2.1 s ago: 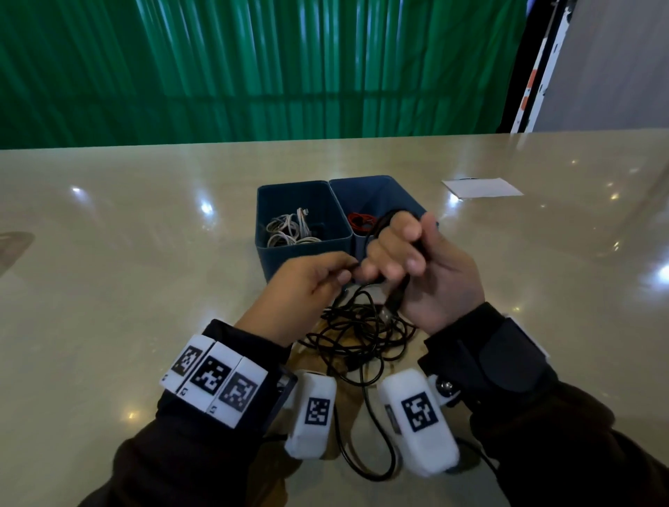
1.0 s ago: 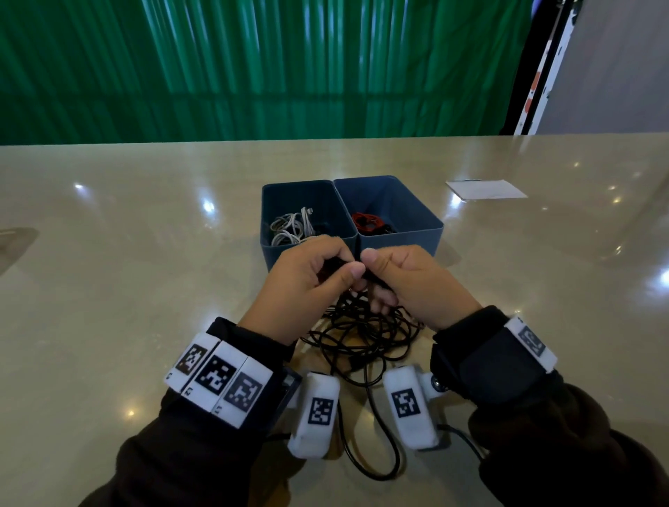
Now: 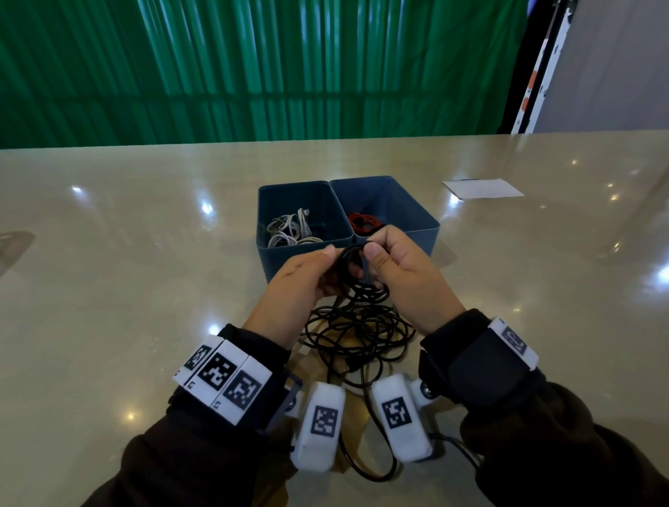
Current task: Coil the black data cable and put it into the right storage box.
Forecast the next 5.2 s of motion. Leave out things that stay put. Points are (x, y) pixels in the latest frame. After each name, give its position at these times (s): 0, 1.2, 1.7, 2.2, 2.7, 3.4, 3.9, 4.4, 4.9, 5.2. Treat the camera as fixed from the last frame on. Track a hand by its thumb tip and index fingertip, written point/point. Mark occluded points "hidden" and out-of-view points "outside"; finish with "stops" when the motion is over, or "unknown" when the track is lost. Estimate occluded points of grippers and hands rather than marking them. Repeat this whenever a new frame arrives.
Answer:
short black data cable: (358, 270) (361, 262) (365, 266) (357, 271) (354, 282) (341, 273) (333, 277) (328, 276) (317, 270) (326, 273)
left hand: (339, 248)/(370, 257) (353, 270)/(370, 230) (367, 273)/(369, 228) (356, 268)/(374, 242) (350, 266)/(372, 251) (328, 241)/(348, 251) (324, 241)/(344, 248) (316, 238)/(335, 246) (297, 223)/(319, 237) (315, 226)/(334, 243)
right hand: (363, 243)/(364, 259) (373, 241)/(363, 260) (376, 241)/(355, 256) (364, 247)/(352, 264) (359, 251)/(335, 251) (343, 269)/(342, 292) (346, 278)/(364, 299) (343, 271)/(351, 304) (342, 283)/(334, 306) (330, 286)/(339, 305)

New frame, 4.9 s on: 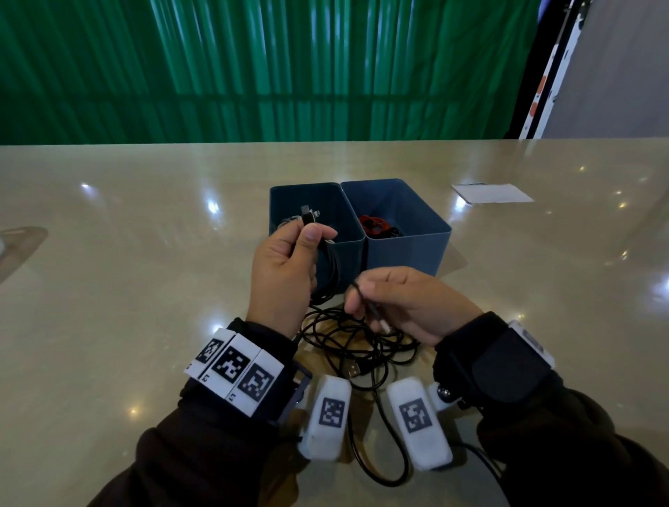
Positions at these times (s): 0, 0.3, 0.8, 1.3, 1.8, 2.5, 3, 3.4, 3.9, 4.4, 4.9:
short black data cable: (330, 272) (339, 275) (347, 271) (342, 276) (357, 275) (404, 249) (420, 182) (403, 202) (379, 229) stops
long black data cable: (347, 335) (347, 335) (347, 335) (347, 335) (347, 335) (347, 335) (347, 335) (347, 335) (347, 335) (351, 327) (354, 268)
left hand: (313, 224)/(333, 239) (330, 227)/(348, 245) (346, 238)/(358, 240) (337, 233)/(354, 252) (312, 231)/(330, 241) (317, 249)/(327, 244) (312, 252)/(321, 247) (315, 252)/(324, 249) (322, 257)/(333, 256) (335, 289)/(348, 283) (307, 238)/(308, 253)
right hand: (356, 285)/(347, 308) (342, 287)/(351, 307) (358, 261)/(341, 238) (348, 270)/(334, 264) (372, 260)/(350, 257) (417, 238)/(406, 221) (427, 155)/(421, 158) (358, 182)/(362, 187) (390, 213)/(384, 225) (363, 315)/(350, 305) (403, 235)/(398, 226)

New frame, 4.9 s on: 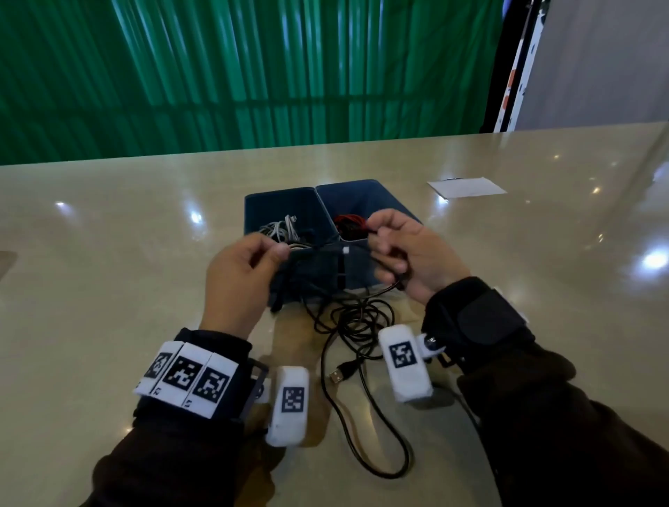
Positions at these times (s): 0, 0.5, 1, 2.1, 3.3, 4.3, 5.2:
long black data cable: (326, 272) (324, 262) (337, 286) (330, 283) (332, 292) (332, 297) (368, 263)
left hand: (282, 244)/(284, 259) (220, 223)/(240, 238) (314, 256)/(323, 237) (319, 250)/(322, 205) (343, 268)/(334, 284) (348, 291)/(332, 300) (346, 293)/(355, 303)
right hand: (376, 235)/(369, 227) (472, 194)/(481, 183) (372, 240)/(357, 234) (342, 256)/(338, 275) (332, 268)/(337, 301) (329, 266)/(333, 311) (376, 221)/(346, 220)

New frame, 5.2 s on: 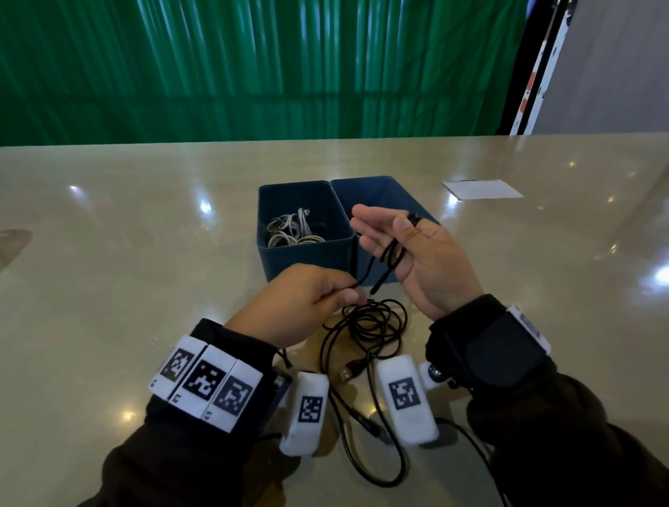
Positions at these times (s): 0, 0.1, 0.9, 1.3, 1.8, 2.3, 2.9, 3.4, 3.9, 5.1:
long black data cable: (385, 259) (379, 259) (348, 293) (363, 263) (374, 247) (358, 263) (345, 228) (358, 239) (379, 246) (338, 221)
left hand: (359, 290)/(367, 300) (367, 298)/(369, 307) (348, 255)/(326, 282) (355, 264)/(346, 281) (344, 263)/(347, 278) (344, 246)/(324, 260) (265, 215)/(279, 228) (293, 228)/(310, 251) (371, 283)/(383, 255) (222, 203)/(229, 211)
right hand: (394, 218)/(363, 215) (379, 225)/(356, 219) (348, 292)/(354, 340) (379, 224)/(361, 245) (374, 234)/(356, 253) (360, 261)/(374, 306) (408, 221)/(404, 253) (406, 215)/(399, 249) (407, 216)/(392, 251) (412, 220)/(401, 255)

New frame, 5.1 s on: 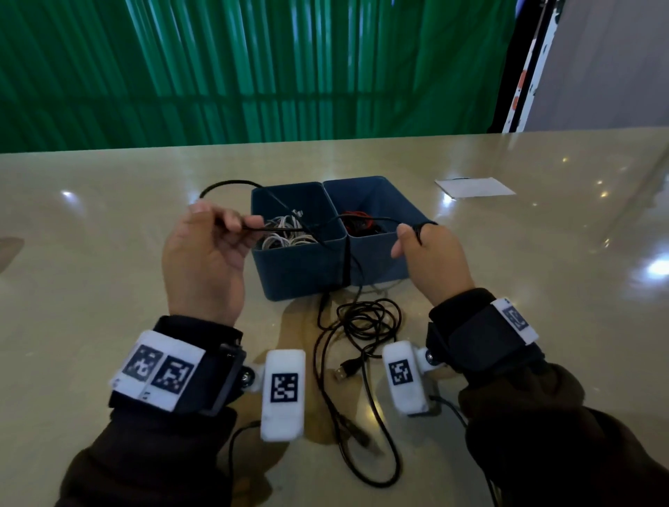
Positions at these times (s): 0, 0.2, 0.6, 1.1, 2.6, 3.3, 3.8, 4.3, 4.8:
long black data cable: (329, 222) (325, 228) (359, 239) (335, 272) (346, 283) (399, 236) (356, 236) (349, 260) (365, 239)
left hand: (213, 206)/(220, 214) (204, 210)/(201, 193) (264, 216)/(282, 199) (301, 230)/(311, 253) (342, 278)/(321, 282) (318, 276)/(309, 267) (324, 243)/(341, 237) (295, 250)/(307, 231) (300, 285)/(341, 284)
right hand: (402, 219)/(393, 254) (387, 227)/(384, 262) (378, 234)/(381, 272) (343, 246)/(332, 305) (339, 258)/(346, 313) (441, 192)/(428, 214) (364, 227)/(354, 261) (332, 258)/(338, 292) (392, 211)/(384, 251)

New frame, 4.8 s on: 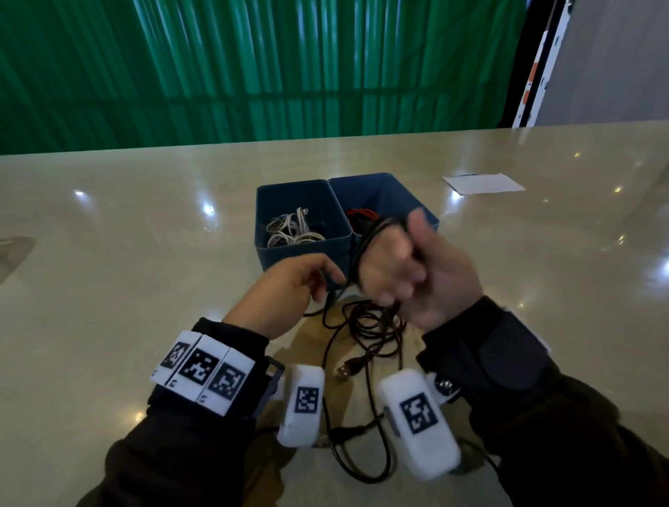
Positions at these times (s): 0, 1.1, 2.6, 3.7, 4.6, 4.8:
long black data cable: (369, 238) (373, 254) (386, 241) (353, 285) (345, 279) (349, 278)
left hand: (304, 284)/(345, 284) (337, 247)/(351, 263) (360, 305)/(379, 307) (350, 261)/(333, 281) (337, 262)/(349, 271) (332, 266)/(352, 271)
right hand: (397, 209)/(388, 251) (395, 228)/(393, 280) (379, 226)/(366, 231) (349, 244)/(353, 285) (358, 244)/(355, 245) (347, 246)/(349, 249)

